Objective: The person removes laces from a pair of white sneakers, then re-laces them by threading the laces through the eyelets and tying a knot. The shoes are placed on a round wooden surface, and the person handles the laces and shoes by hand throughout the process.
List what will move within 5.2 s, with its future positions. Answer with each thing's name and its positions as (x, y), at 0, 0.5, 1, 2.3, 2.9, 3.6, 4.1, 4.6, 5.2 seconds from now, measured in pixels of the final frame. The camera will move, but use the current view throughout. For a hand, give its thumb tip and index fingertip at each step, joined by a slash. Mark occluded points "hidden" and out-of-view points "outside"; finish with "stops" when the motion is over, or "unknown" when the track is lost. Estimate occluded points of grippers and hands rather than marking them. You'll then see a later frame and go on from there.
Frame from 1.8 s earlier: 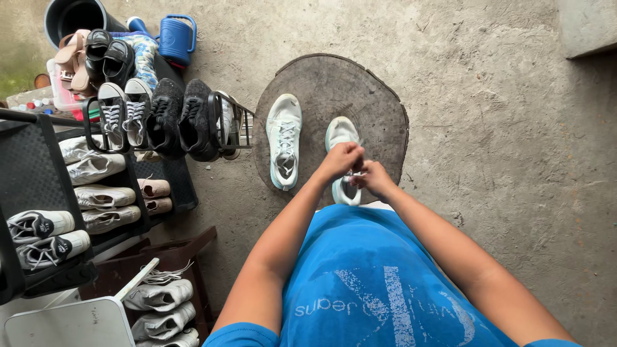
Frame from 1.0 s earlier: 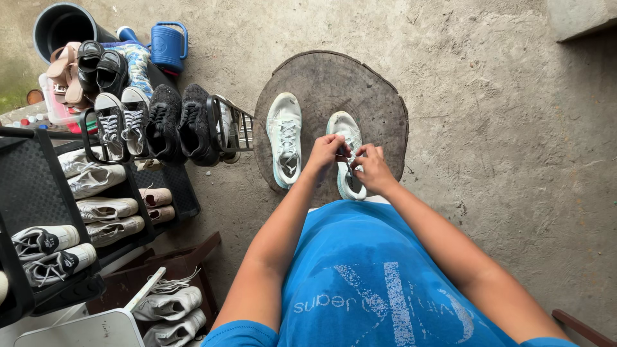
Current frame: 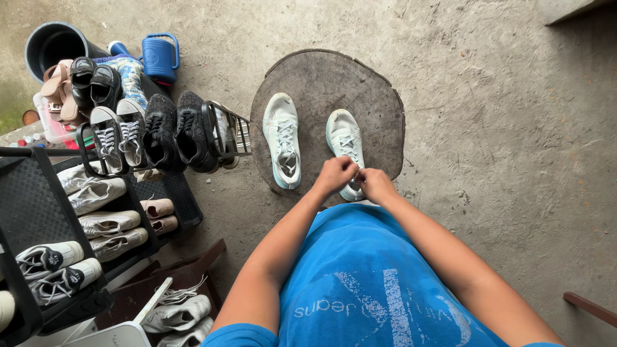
pale mint running shoe: (281, 140) (281, 140) (284, 130) (229, 253) (204, 310) (98, 255) (113, 217) hidden hidden
pale mint running shoe: (345, 152) (360, 150) (366, 147) (244, 215) (215, 266) (105, 210) (104, 199) hidden hidden
left hand: (356, 165)/(355, 168) (331, 169)/(332, 158) (311, 178)/(298, 163) (283, 269)/(279, 273) (253, 331)/(249, 326) (146, 272)/(138, 267) (119, 215)/(118, 214) (103, 200)/(88, 203) (147, 254)/(126, 253)
right hand: (360, 181)/(359, 180) (364, 190)/(366, 187) (364, 198)/(369, 187) (290, 251)/(286, 245) (256, 304)/(250, 298) (140, 237)/(129, 235) (93, 200)/(87, 203) (85, 204)/(66, 209) (126, 240)/(108, 240)

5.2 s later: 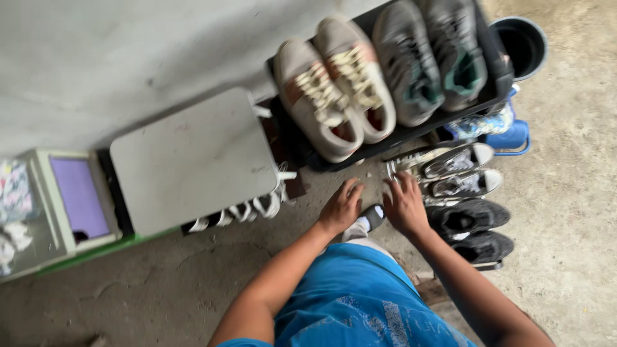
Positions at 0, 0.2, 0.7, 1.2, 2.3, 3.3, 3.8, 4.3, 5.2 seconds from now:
white mesh sneaker: (241, 209) (241, 209) (241, 209) (236, 178) (286, 301) outside outside outside outside
white mesh sneaker: (266, 203) (266, 203) (266, 203) (261, 174) (321, 313) outside outside outside outside
left hand: (359, 203)/(363, 185) (337, 228)/(338, 211) (255, 204)/(249, 191) (257, 186)/(248, 173) (282, 323)/(286, 314) outside outside outside outside
right hand: (385, 196)/(387, 179) (357, 229)/(353, 214) (268, 211)/(268, 202) (275, 192)/(270, 184) outside/(305, 331) outside outside outside outside

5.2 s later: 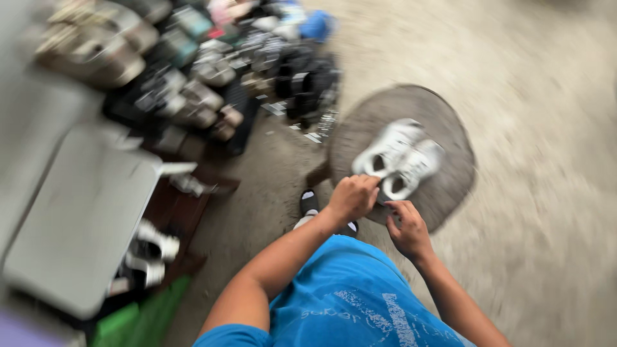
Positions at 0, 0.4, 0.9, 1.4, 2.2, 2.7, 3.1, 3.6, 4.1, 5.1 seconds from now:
white shoelace: (191, 185) (191, 185) (191, 185) (192, 178) (195, 166) (257, 169) (372, 197) (417, 178) (418, 162) (423, 167)
white shoelace: (186, 183) (186, 183) (186, 183) (194, 177) (207, 167) (265, 169) (322, 119) (361, 134) (353, 135) (353, 135)
left hand: (377, 190)/(376, 180) (204, 219)/(202, 214) (165, 198)/(164, 198) (178, 174)/(175, 172) (201, 169)/(208, 174) (245, 178)/(247, 180) (326, 128)/(326, 134) (375, 142)/(370, 129) (400, 150)/(395, 154) (417, 151)/(409, 153)
right hand: (387, 216)/(386, 204) (233, 219)/(224, 209) (192, 186)/(189, 179) (200, 162)/(194, 154) (191, 170)/(187, 167) (258, 189)/(256, 192) (378, 195)/(367, 199) (428, 180)/(418, 183) (445, 167)/(439, 177) (441, 176)/(434, 182)

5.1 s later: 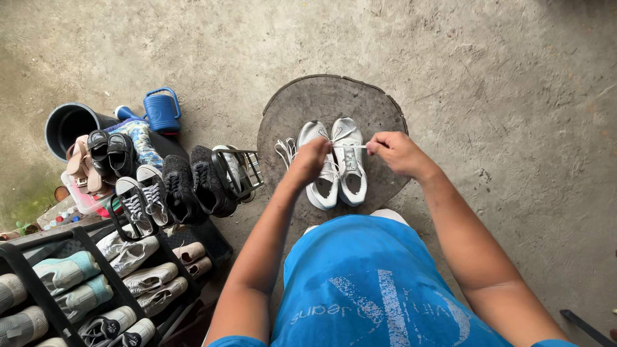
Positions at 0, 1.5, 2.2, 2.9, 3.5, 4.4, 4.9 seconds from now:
white mesh sneaker: (349, 161) (349, 161) (348, 157) (342, 157) (339, 158) (336, 157) (337, 151)
white shoelace: (349, 147) (351, 136) (335, 121) stops
left hand: (329, 144)/(326, 148) (358, 139)/(356, 138) (350, 128)/(347, 130) stops
right hand: (369, 145)/(371, 154) (365, 134)/(365, 133) (351, 138)/(361, 129) (356, 139)/(355, 132) (360, 132)/(356, 129) stops

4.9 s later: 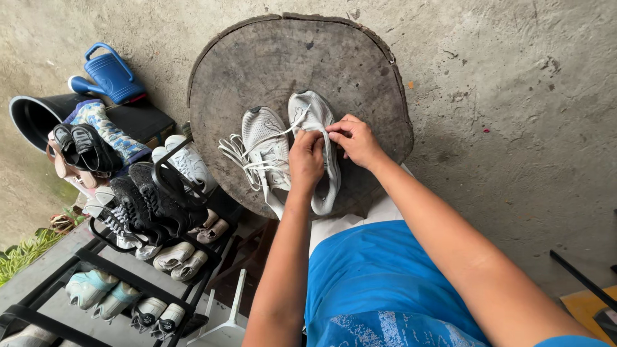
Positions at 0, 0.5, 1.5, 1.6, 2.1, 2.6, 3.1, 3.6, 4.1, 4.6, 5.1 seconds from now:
white mesh sneaker: (316, 150) (316, 146) (314, 156) (314, 158) (310, 157) (310, 166) (316, 168) (313, 184) (306, 214) stops
white shoelace: (299, 121) (291, 122) (334, 148) (330, 137) (319, 157) (319, 143) (340, 119) (336, 130) (317, 165) (306, 191) (333, 197)
left hand: (320, 139)/(320, 134) (320, 133)/(316, 131) (313, 147)/(308, 148) (312, 150)/(307, 150) (305, 148)/(305, 145) (263, 175)/(259, 179) (306, 148)/(305, 144) (308, 163)/(296, 162) (282, 208)/(273, 205) (289, 183)/(274, 172) (366, 172)/(365, 171)
right hand: (330, 135)/(326, 131) (326, 125)/(327, 121) (386, 112)/(375, 122) (343, 131)/(345, 123) (378, 146)/(376, 153) (355, 130)/(363, 123) (334, 128)/(339, 122) (325, 146)/(315, 139) (328, 146)/(324, 142) (299, 195)/(300, 203) (252, 255)/(250, 258)

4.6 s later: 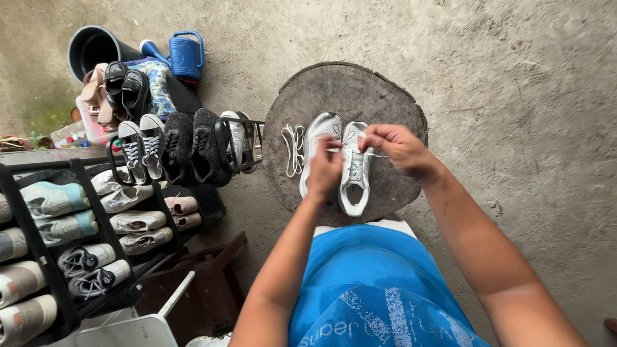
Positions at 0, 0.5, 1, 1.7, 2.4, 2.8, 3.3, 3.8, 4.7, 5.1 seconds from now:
white mesh sneaker: (355, 169) (355, 169) (355, 169) (365, 164) (366, 156) (366, 156) (364, 155) (368, 158) (361, 152) (366, 151)
white shoelace: (362, 150) (387, 155) (391, 168) (396, 147) (401, 140) (401, 139) (400, 139) (403, 143) (395, 136) (347, 131)
left hand: (343, 148)/(335, 136) (388, 178)/(385, 181) (404, 199)/(404, 190) (357, 153)/(351, 152) (359, 150)/(356, 149) (358, 151)/(355, 148) (355, 151)/(355, 147) (355, 148)/(355, 144) (348, 133)/(344, 136) (246, 111)/(256, 109)
right hand: (368, 139)/(362, 149) (404, 91)/(390, 103) (401, 84)/(397, 87) (360, 152)/(364, 152) (361, 148)/(361, 147) (362, 147)/(359, 150) (361, 147)/(359, 148) (362, 147)/(360, 150) (356, 147)/(359, 141) (360, 149)/(364, 134)

